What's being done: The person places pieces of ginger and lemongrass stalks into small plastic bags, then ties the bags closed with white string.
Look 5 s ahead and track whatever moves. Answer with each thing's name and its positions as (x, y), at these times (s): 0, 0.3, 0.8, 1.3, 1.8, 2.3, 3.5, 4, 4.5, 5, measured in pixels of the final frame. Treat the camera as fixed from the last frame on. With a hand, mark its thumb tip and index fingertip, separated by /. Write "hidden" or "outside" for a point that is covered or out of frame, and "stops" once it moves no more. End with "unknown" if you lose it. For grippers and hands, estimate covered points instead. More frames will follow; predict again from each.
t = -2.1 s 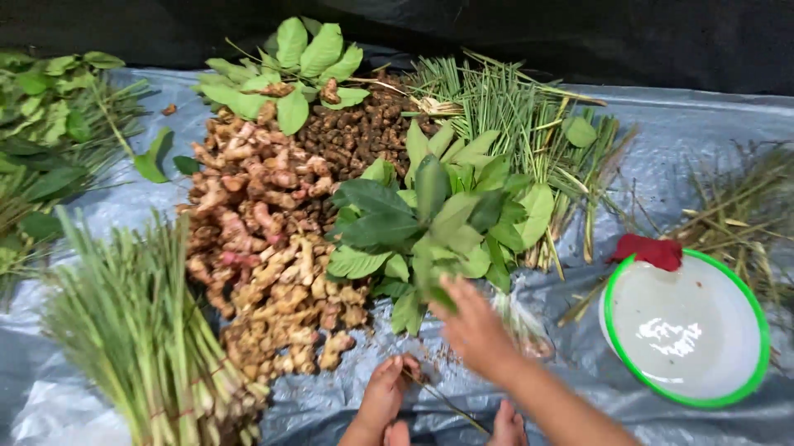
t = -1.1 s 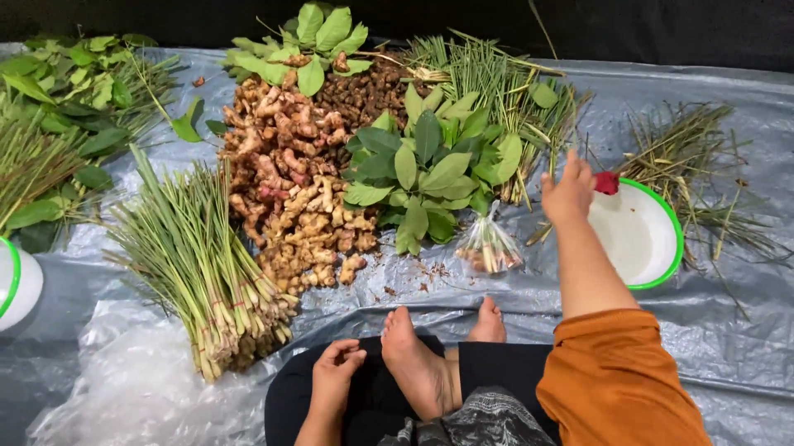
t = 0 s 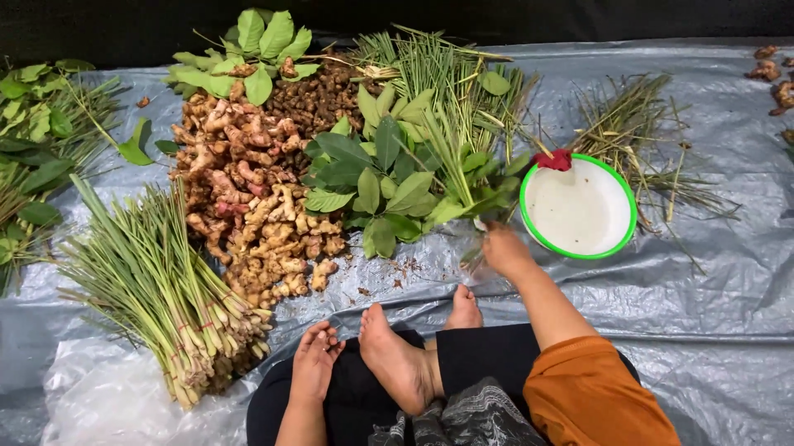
tied bag of ginger and lemongrass: (481, 254) (485, 256) (531, 291) (523, 277) (524, 273) (525, 273) (513, 271) (508, 287) (477, 298) (500, 234)
small light green leaf sprig: hidden hidden hidden (511, 169) (511, 169) (511, 169) (414, 209) (353, 274) stops
bunch of green leaves: (486, 183) (486, 183) (486, 183) (486, 183) (472, 189) (383, 258) (391, 259) stops
left hand: (320, 333)/(325, 323) (321, 334)/(325, 324) (431, 279)/(420, 256) (502, 211)/(469, 171) (455, 213)/(455, 187) (428, 252)/(416, 226) (407, 247)/(404, 241) (388, 368)/(391, 355) (491, 306)/(480, 310) (444, 372)/(452, 367)
right hand: (488, 242)/(487, 227) (492, 243)/(489, 239) (544, 285)/(552, 278) (537, 280)/(541, 270) (538, 272)/(546, 265) (538, 269)/(544, 269) (526, 272)/(534, 264) (519, 290)/(517, 272) (492, 296)/(479, 285) (517, 231)/(515, 218)

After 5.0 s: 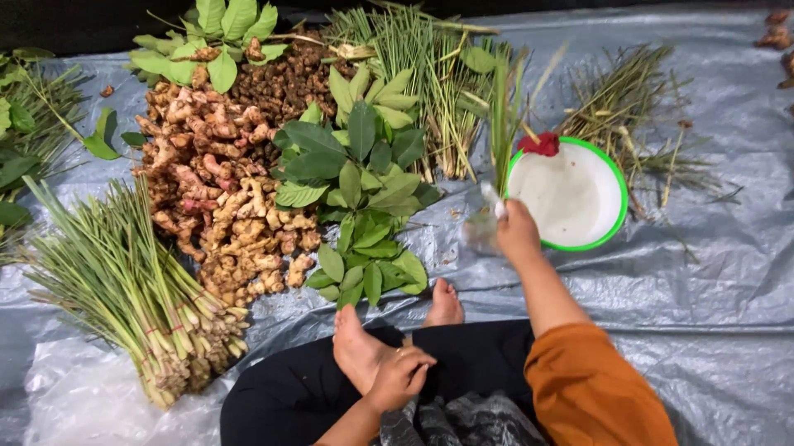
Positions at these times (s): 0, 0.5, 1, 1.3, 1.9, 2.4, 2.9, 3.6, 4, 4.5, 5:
tied bag of ginger and lemongrass: (486, 225) (470, 213) stops
small clear plastic bag: hidden hidden hidden hidden hidden hidden hidden outside outside (267, 356) (383, 401)
left hand: (424, 368)/(432, 363) (423, 366)/(431, 360) (430, 359)/(436, 354) (430, 341)/(422, 340) (401, 366)/(398, 364) (342, 352)/(332, 358) outside outside outside (225, 405)/(230, 402) (343, 411)/(333, 407)
right hand: (505, 221)/(503, 207) (481, 197)/(481, 193) (484, 252)/(492, 227) (437, 329)/(436, 323) (430, 353)/(443, 345) (370, 378)/(368, 359) (375, 364)/(364, 345) (375, 370)/(363, 349) (377, 368)/(370, 348) (395, 361)/(401, 311) (419, 362)/(409, 353)

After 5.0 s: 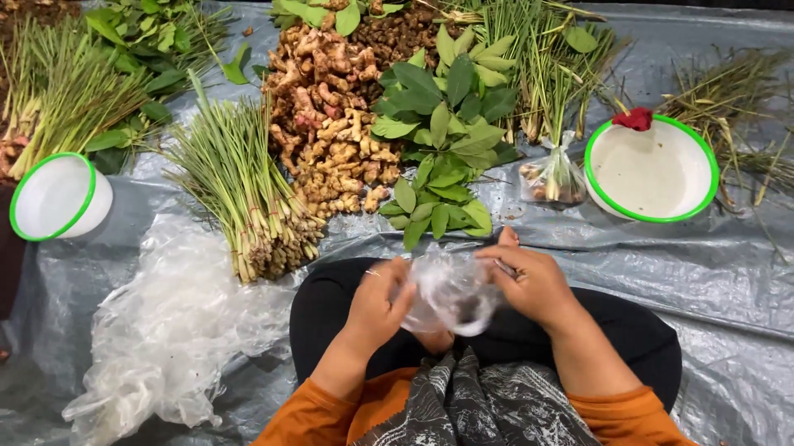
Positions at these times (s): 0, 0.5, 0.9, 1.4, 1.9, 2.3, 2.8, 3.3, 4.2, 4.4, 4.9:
small clear plastic bag: (449, 291) (466, 248) (466, 254) (463, 276) (452, 260) (455, 253) (472, 252) (458, 258) (351, 154) (359, 151) (398, 164)
small light green leaf sprig: (407, 204) (407, 204) (407, 204) (407, 204) (407, 204) (407, 204) (407, 204) (407, 204) (407, 204) (407, 204) (462, 160)
bunch of green leaves: (447, 201) (447, 201) (447, 201) (447, 201) (447, 201) (447, 201) (447, 201) (447, 201) (447, 201) (447, 201) (490, 167)
left hand: (416, 286)/(406, 285) (412, 259)/(408, 251) (428, 280)/(423, 275) (418, 267)/(420, 278) (402, 238)/(406, 248) (414, 244)/(420, 236) (443, 264)/(432, 247) (434, 246)/(418, 252) (332, 182)/(339, 185) (338, 174)/(339, 177) (372, 173)/(367, 176)
right hand: (486, 269)/(478, 258) (541, 243)/(535, 243) (471, 327)/(484, 302) (505, 260)/(511, 259) (489, 277)/(491, 271) (502, 244)/(501, 245) (537, 227)/(532, 223) (488, 263)/(482, 247) (441, 259)/(434, 226) (416, 242)/(389, 219) (474, 194)/(469, 192)

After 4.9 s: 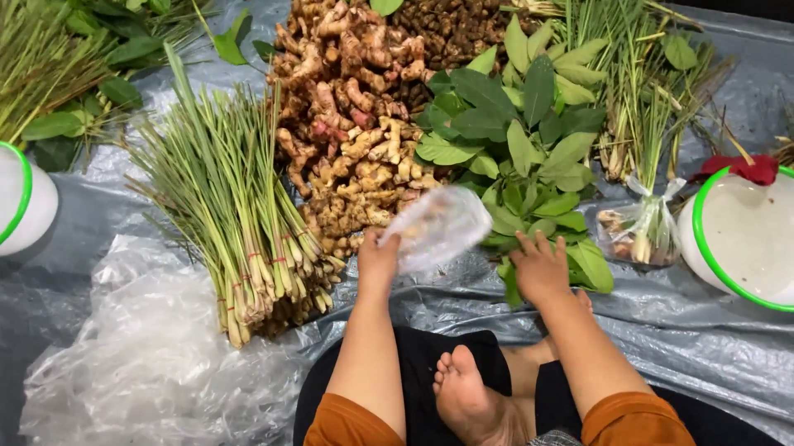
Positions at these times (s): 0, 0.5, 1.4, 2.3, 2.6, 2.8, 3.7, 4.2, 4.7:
small clear plastic bag: (437, 229) (466, 249) (458, 264) (458, 264) (470, 253) (465, 258) (466, 267) stops
yellowish ginger piece: hidden hidden (413, 200) (445, 187) (491, 223) (472, 251) (469, 261) stops
bunch of green leaves: (552, 242) (562, 227) stops
left hand: (401, 236)/(394, 235) (433, 274)/(426, 247) (380, 221)/(372, 220) (394, 221)/(390, 220) (451, 254)/(433, 232) (442, 259)/(437, 242) (423, 221)/(423, 221) (402, 205)/(410, 216) (403, 203)/(409, 213)
right hand: (521, 264)/(512, 257) (449, 274)/(440, 272) (413, 219)/(415, 203) (468, 174)/(459, 161) (484, 231)/(498, 211) (478, 260)/(467, 246) (425, 204)/(424, 196) (377, 109)/(383, 91) (374, 74)/(368, 76)

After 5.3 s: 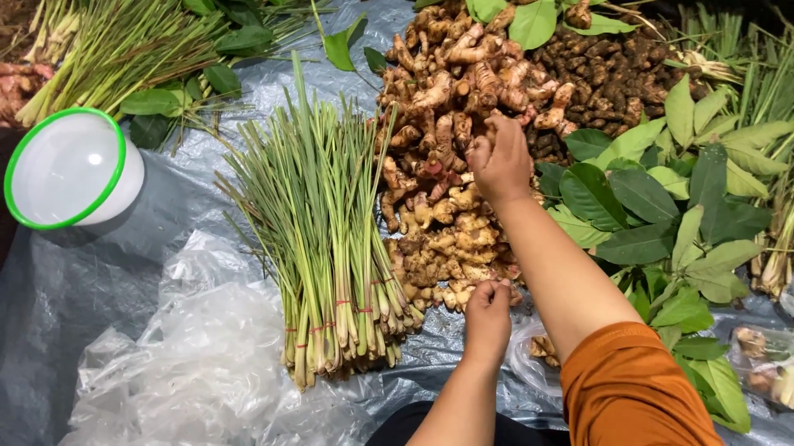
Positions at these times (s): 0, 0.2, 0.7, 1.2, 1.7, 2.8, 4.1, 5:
small clear plastic bag: (536, 354) (536, 354) (536, 354) (563, 338) (546, 341) (532, 352) (537, 355) (539, 363)
pinkish galangal piece: (437, 170) (439, 166) (460, 154) (630, 331) (564, 359) (541, 370) stops
dark green leaf sprig: hidden hidden hidden hidden hidden (643, 383) outside (790, 392)
small light green leaf sprig: (663, 360) (663, 360) (663, 360) (663, 360) (663, 360) (663, 360) hidden (702, 317)
left hand: (509, 284)/(517, 299) (510, 287)/(517, 301) (511, 286)/(519, 295) (548, 331)/(526, 302) (535, 344)/(524, 330) (519, 343)/(525, 334) (532, 350)/(530, 336) (534, 355)/(535, 341)
right hand: (484, 141)/(486, 123) (439, 156)/(453, 146) (455, 161)/(461, 157) (619, 317)/(618, 322) (596, 363)/(606, 341) (594, 408)/(609, 386) (727, 396)/(707, 407) (683, 371)/(707, 366)

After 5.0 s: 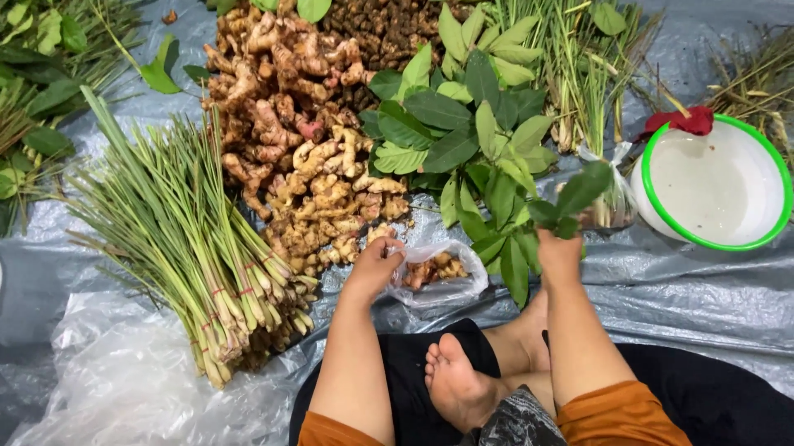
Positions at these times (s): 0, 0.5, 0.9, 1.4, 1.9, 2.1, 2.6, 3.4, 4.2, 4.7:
small clear plastic bag: (437, 273) (436, 269) (437, 270) (439, 271) (437, 271) (435, 270) (421, 276) (424, 258) (434, 256) (429, 268)
dark green leaf sprig: (571, 202) (630, 209) (565, 201) (591, 208) (594, 193) (577, 200) stops
small light green leaf sprig: (521, 180) (548, 204) (535, 208) (536, 209) (562, 201) (561, 187) (429, 251) (420, 260) (428, 270) (428, 283)
left hand: (406, 260)/(406, 250) (401, 257)/(402, 246) (401, 255)/(401, 244) (403, 254)/(403, 243) (401, 254)/(400, 244) (401, 255)/(400, 244) (401, 262)/(400, 253) (399, 241)/(403, 237) (414, 261)/(421, 242) (411, 276)/(411, 238)
right hand: (520, 224)/(539, 215) (591, 223)/(607, 220) (547, 232)/(567, 224) (539, 239)/(543, 222) (569, 221)/(574, 226) (564, 215)/(563, 207) (433, 270)/(428, 269) (449, 266)/(445, 263) (448, 281)/(440, 266) (449, 288)/(445, 271)

